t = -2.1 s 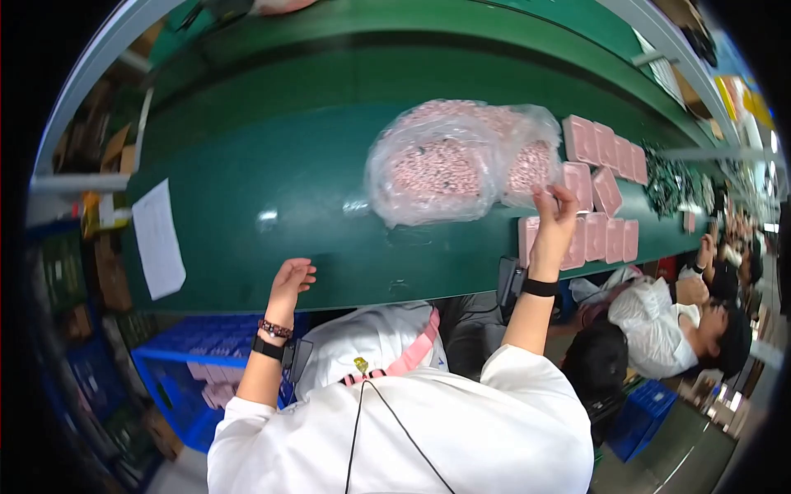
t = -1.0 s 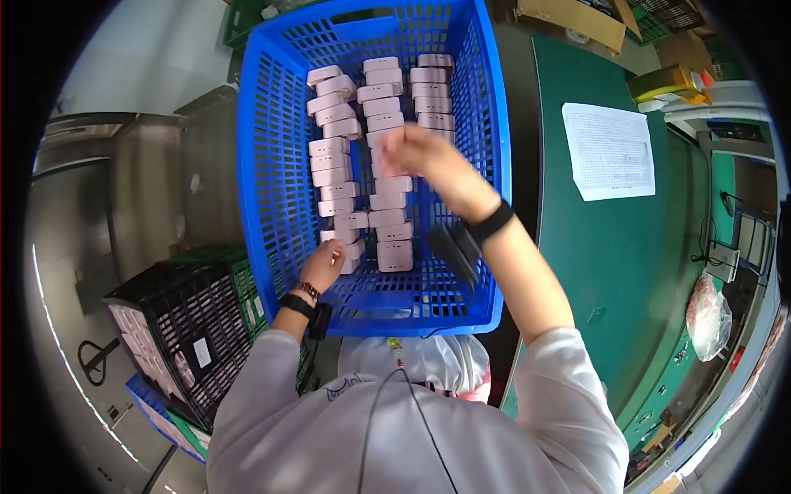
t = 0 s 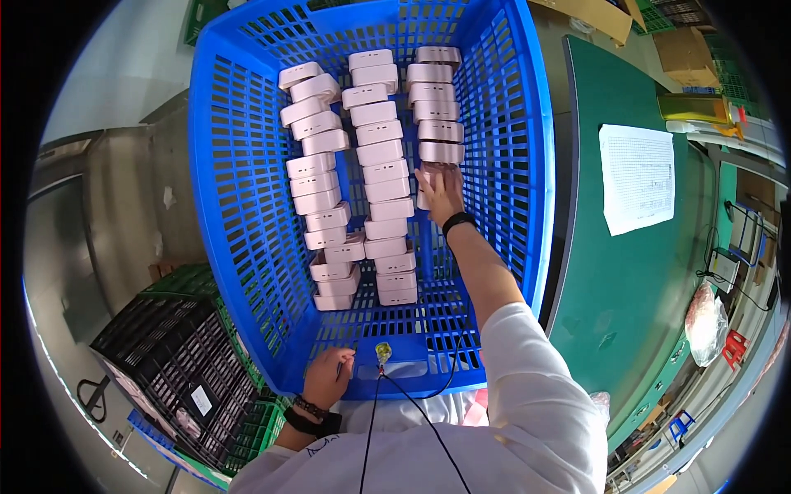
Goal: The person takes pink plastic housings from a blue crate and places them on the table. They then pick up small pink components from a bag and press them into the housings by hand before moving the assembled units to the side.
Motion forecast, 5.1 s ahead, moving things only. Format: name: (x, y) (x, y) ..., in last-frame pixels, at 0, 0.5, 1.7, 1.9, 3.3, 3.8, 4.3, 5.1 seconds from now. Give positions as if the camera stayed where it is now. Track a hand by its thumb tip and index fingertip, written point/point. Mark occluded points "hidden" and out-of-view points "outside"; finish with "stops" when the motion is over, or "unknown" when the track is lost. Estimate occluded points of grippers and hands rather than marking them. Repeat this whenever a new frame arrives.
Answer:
pink plastic housing: (428, 198) (438, 200) (554, 416) (551, 401) hidden hidden (547, 434) (547, 434)
pink plastic housing: (435, 172) (458, 187) (576, 416) (578, 405) hidden (557, 417) stops
pink plastic housing: (440, 152) (440, 152) (440, 152) (440, 152) (440, 152) hidden hidden (531, 317)
pink plastic housing: (440, 131) (440, 131) (440, 131) (440, 131) (440, 131) hidden hidden (606, 386)
left hand: (351, 363)/(351, 355) (372, 336)/(370, 326) (551, 420)/(567, 393) (561, 405)/(565, 383) (403, 133)/(384, 116) (438, 159)/(439, 135) (434, 163)/(428, 135) (565, 393)/(597, 388)
right hand: (433, 207)/(420, 173) (446, 218)/(449, 182) (546, 426)/(570, 413) (546, 406)/(569, 400) (611, 398)/(613, 394) (579, 404)/(579, 398) (575, 411)/(575, 406) (591, 390)/(589, 373)

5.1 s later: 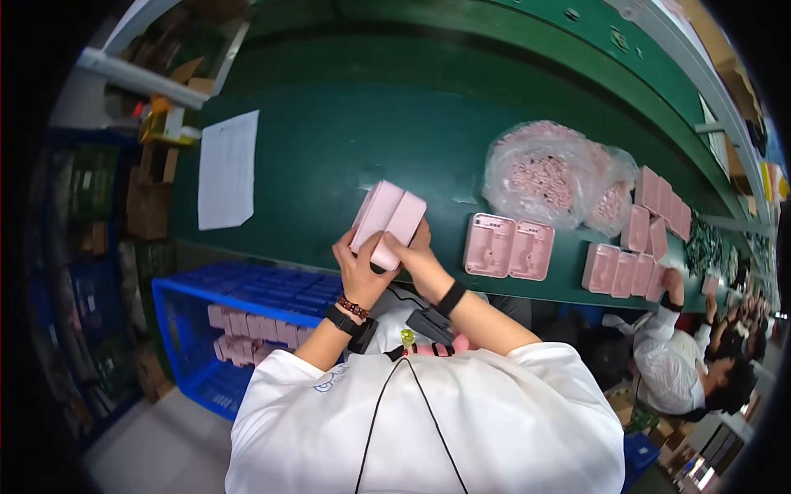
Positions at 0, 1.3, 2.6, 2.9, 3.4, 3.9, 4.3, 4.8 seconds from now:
pink plastic housing: (531, 251) (531, 251) (535, 248) (536, 250) (546, 241) hidden hidden hidden
pink plastic housing: (400, 230) (427, 232) (442, 240) (446, 241) (469, 239) (458, 245) stops
pink plastic housing: (374, 216) (367, 229) (395, 221) (400, 225) (415, 229) stops
left hand: (396, 260)/(375, 229) (345, 247)/(336, 228) (361, 224)/(357, 209) (374, 242)/(372, 233) (402, 250)/(397, 237) (209, 299)/(209, 295) (239, 291)/(230, 291) (258, 288)/(256, 279)
right hand: (383, 235)/(402, 210) (454, 247)/(459, 213) (522, 253)/(546, 244) (527, 258)/(548, 249) (537, 241)/(556, 230) (489, 178)/(493, 160) (460, 236)/(457, 228) (437, 244)/(431, 236)

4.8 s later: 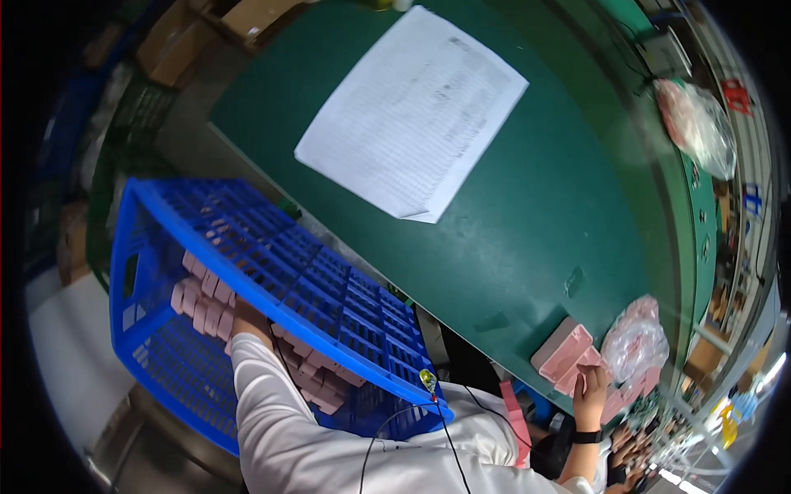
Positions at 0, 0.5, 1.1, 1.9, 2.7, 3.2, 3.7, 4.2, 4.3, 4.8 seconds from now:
pink plastic housing: hidden (595, 385) (595, 385) (595, 385) (595, 385) (595, 385) (595, 385) (583, 373) (582, 373) (590, 388)
pink plastic housing: hidden (591, 381) (591, 381) (591, 381) (591, 381) (591, 381) (591, 381) (594, 384) (596, 385) (610, 404)
pink plastic housing: (578, 369) (578, 369) (578, 369) (578, 369) (578, 369) (578, 369) (578, 369) (581, 373) (584, 376) (614, 403)
pink plastic housing: (562, 347) (562, 347) (562, 347) (562, 347) (562, 347) (562, 347) (562, 347) (555, 340) (557, 342) (585, 373)
pink plastic housing: hidden hidden (335, 444) (560, 374) (516, 306) (535, 318) (558, 341) (539, 321) (545, 326) (590, 364)
pink plastic housing: hidden hidden (405, 444) (585, 374) (612, 361) (596, 344) (497, 252) (468, 253) (470, 256) (498, 286)
left hand: (274, 256)/(272, 237) (238, 275)/(230, 257) (380, 493)/(301, 416) (578, 382)/(576, 362) (519, 304)/(517, 274) (539, 309)/(534, 283) (485, 243)/(470, 220) (462, 241)/(452, 223) (467, 246)/(457, 227) (498, 279)/(488, 258)
right hand: (582, 378)/(581, 368) (567, 370)/(567, 363) (553, 409)/(576, 372) (573, 417)/(608, 423) (625, 400)/(626, 387) (609, 387)/(616, 370) (591, 377)/(609, 366) (578, 375)/(592, 378) (578, 375)/(591, 379) (626, 358)/(632, 351)

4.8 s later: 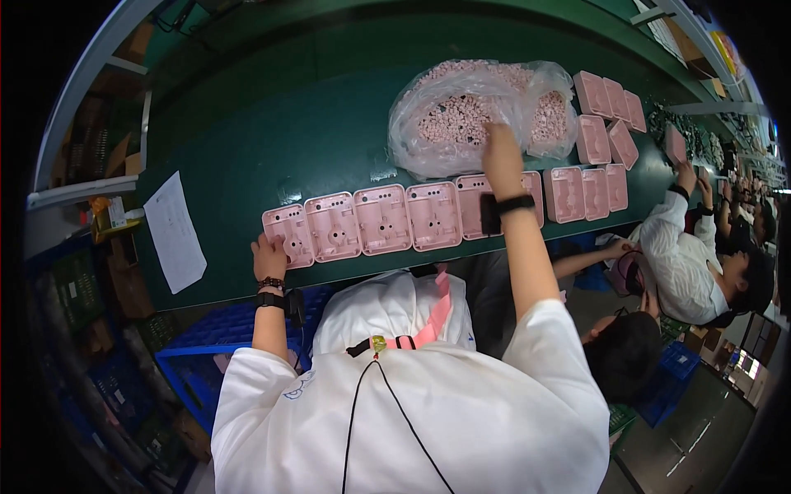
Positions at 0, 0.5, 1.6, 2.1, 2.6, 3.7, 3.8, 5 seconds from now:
handful of small pink components: hidden hidden hidden hidden (462, 95) (372, 224) (369, 225) (359, 226)
left hand: (275, 238)/(265, 234) (277, 249)/(265, 240) (280, 251)/(266, 240) (255, 256)/(240, 244) (271, 251)/(263, 236) (351, 201)/(368, 209) (352, 201)/(368, 212) (380, 229)/(368, 217)
right hand: (489, 137)/(489, 124) (437, 157)/(443, 146) (428, 126)/(434, 116) (438, 110)/(443, 104) (449, 93)/(455, 90) (377, 219)/(365, 207) (396, 203)/(379, 196) (389, 234)/(390, 224)

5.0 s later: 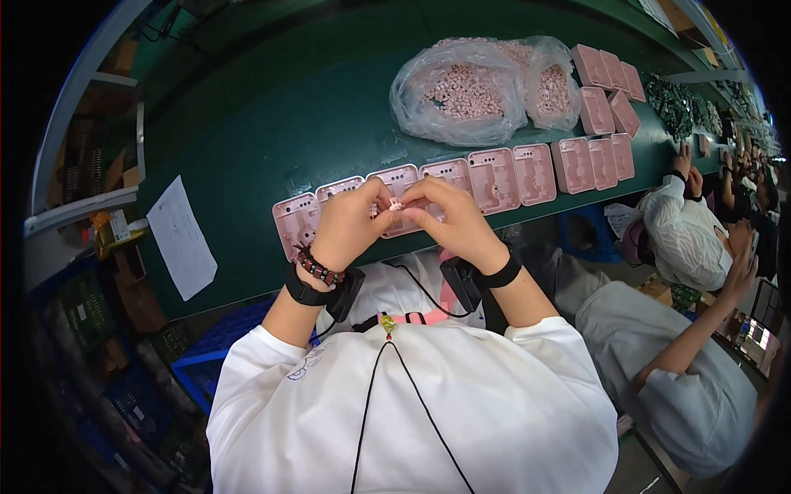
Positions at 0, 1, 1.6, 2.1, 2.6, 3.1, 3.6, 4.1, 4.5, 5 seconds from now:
handful of small pink components: (377, 209) (406, 198) (414, 211) (428, 217) (426, 209) (438, 208) (405, 209) (406, 211) (400, 212) (425, 209)
left hand: (399, 210)/(386, 199) (432, 198)/(419, 197) (436, 201)/(427, 206) (431, 189)/(436, 200) (417, 170)/(436, 186) (434, 182)/(447, 186) (403, 187)/(416, 188) (405, 188)/(416, 190) (398, 189)/(411, 191) (424, 175)/(443, 185)
right hand: (410, 213)/(409, 204) (549, 160)/(552, 156) (531, 158)/(532, 156) (535, 164)/(532, 154) (446, 207)/(439, 194) (471, 191)/(474, 178) (536, 156)/(536, 153) (534, 157)/(533, 155) (534, 161)/(529, 157) (482, 196)/(475, 181)

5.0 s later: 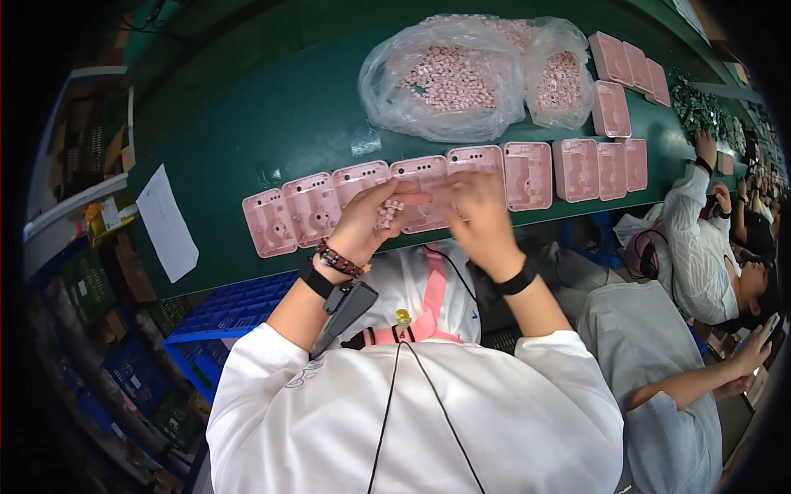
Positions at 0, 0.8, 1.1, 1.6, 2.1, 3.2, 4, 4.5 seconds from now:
handful of small pink components: (388, 215) (390, 212) (385, 205) (392, 210) (357, 211) (360, 226) (356, 228) (361, 234)
left hand: (388, 178)/(411, 188) (394, 203)/(410, 203) (410, 206)/(411, 191) (414, 217)/(405, 194) (375, 205)/(374, 196) (367, 206)/(372, 207) (362, 208)/(368, 207) (355, 206)/(369, 207)
right hand: (455, 204)/(446, 187) (419, 207)/(402, 193) (421, 198)/(416, 188) (428, 211)/(427, 203) (485, 159)/(488, 156) (483, 156)/(484, 153) (484, 157)/(482, 151) (376, 238)/(370, 219)

